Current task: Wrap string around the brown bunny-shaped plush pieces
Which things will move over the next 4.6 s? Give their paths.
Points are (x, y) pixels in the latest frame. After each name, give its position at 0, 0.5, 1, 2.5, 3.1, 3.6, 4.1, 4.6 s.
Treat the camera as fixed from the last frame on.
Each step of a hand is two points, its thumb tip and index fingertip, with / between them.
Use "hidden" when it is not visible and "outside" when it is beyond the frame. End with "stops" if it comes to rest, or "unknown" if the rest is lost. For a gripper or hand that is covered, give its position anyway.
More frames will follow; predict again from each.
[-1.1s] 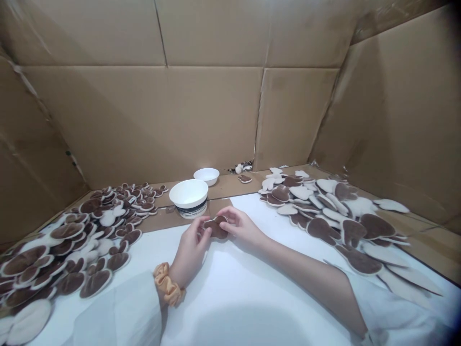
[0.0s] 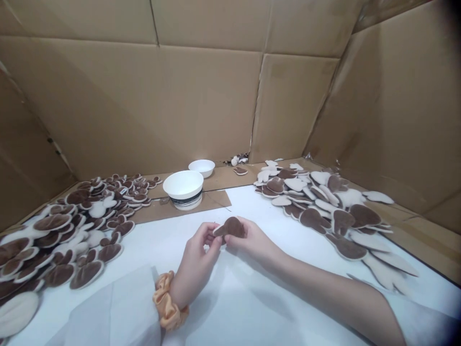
brown bunny-shaped plush piece: (231, 228) (231, 232) (229, 235) (229, 237) (233, 235) (230, 238) (230, 237) (232, 240)
left hand: (221, 236)/(224, 230) (221, 237)/(221, 243) (221, 236)/(219, 242) (220, 237)/(222, 233) (224, 241)/(226, 241) (221, 237)/(220, 242) (219, 238)/(221, 231) (230, 246)/(231, 233)
right hand: (227, 239)/(226, 232) (227, 244)/(227, 247) (233, 237)/(219, 238) (236, 240)/(223, 242) (230, 245)/(227, 247) (234, 239)/(218, 238) (234, 236)/(219, 238) (231, 238)/(219, 244)

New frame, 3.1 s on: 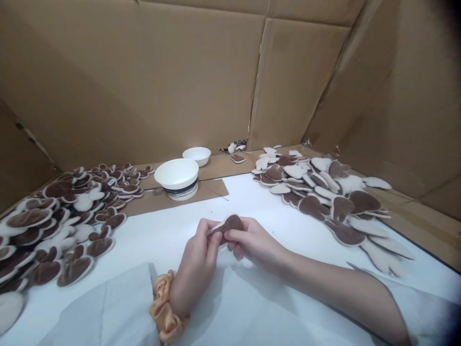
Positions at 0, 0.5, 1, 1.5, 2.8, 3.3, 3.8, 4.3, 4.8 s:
left hand: (221, 232)/(223, 232) (217, 228)/(216, 233) (215, 229)/(217, 222) (228, 237)/(228, 224) (222, 237)/(227, 221) (225, 241)/(233, 225) (222, 235)/(224, 231) (220, 234)/(216, 240) (219, 233)/(212, 239)
right hand: (227, 236)/(224, 238) (231, 229)/(215, 229) (231, 227)/(216, 229) (228, 230)/(216, 236) (229, 230)/(215, 234) (225, 241)/(226, 238) (227, 239)/(225, 239) (233, 234)/(228, 239) (232, 232)/(215, 232)

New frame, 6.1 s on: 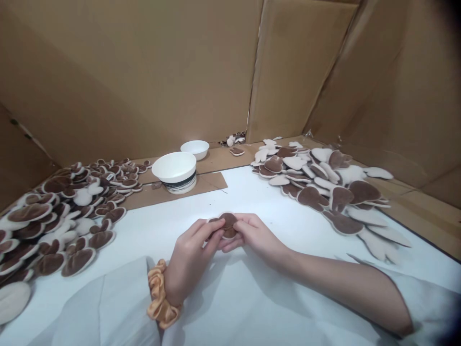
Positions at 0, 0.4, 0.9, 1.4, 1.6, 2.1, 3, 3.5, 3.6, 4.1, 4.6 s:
brown bunny-shaped plush piece: (227, 226) (224, 224) (219, 226) (218, 230) (218, 232) (216, 232) (216, 231) (217, 229) stops
left hand: (218, 233)/(225, 224) (215, 228)/(220, 227) (209, 224)/(214, 225) (211, 226)/(216, 227) (214, 229)/(217, 231) (208, 234)/(219, 224) (208, 236)/(217, 228) (215, 233)/(215, 231) (216, 232)/(218, 231) (214, 226)/(215, 232) (213, 225)/(215, 231)
right hand: (230, 227)/(216, 229) (228, 227)/(217, 230) (222, 236)/(215, 219) (227, 227)/(218, 226) (226, 228)/(218, 226) (223, 231)/(214, 233) (230, 230)/(224, 235) (226, 230)/(227, 233) (227, 231)/(226, 234) (225, 227)/(227, 232) (223, 236)/(227, 237)

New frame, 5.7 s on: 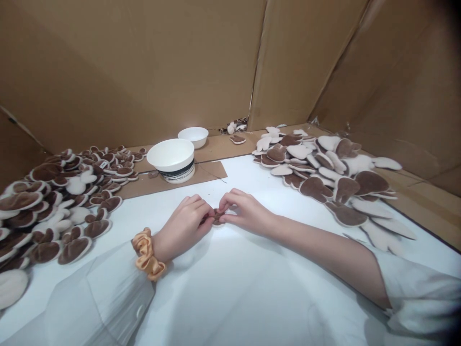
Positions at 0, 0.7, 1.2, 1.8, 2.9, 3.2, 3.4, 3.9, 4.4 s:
right hand: (221, 219)/(222, 212) (219, 222)/(220, 212) (223, 214)/(221, 214) (220, 221)/(219, 216) (214, 218)/(216, 218) (217, 220)/(215, 222) (217, 217)/(216, 219) (215, 215)/(214, 219) (220, 215)/(218, 222)

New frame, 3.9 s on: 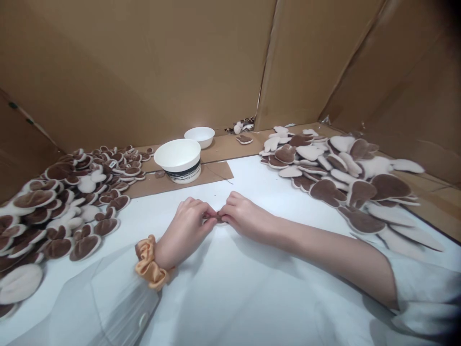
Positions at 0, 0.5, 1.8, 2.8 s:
brown bunny-shaped plush piece: (219, 218) (219, 218) (227, 194) (237, 196)
left hand: (214, 218)/(216, 221) (215, 217)/(217, 221) (231, 198)/(234, 197) (228, 204)/(233, 196)
right hand: (222, 217)/(220, 220) (226, 216)/(225, 223) (237, 200)/(233, 198) (230, 208)/(228, 204)

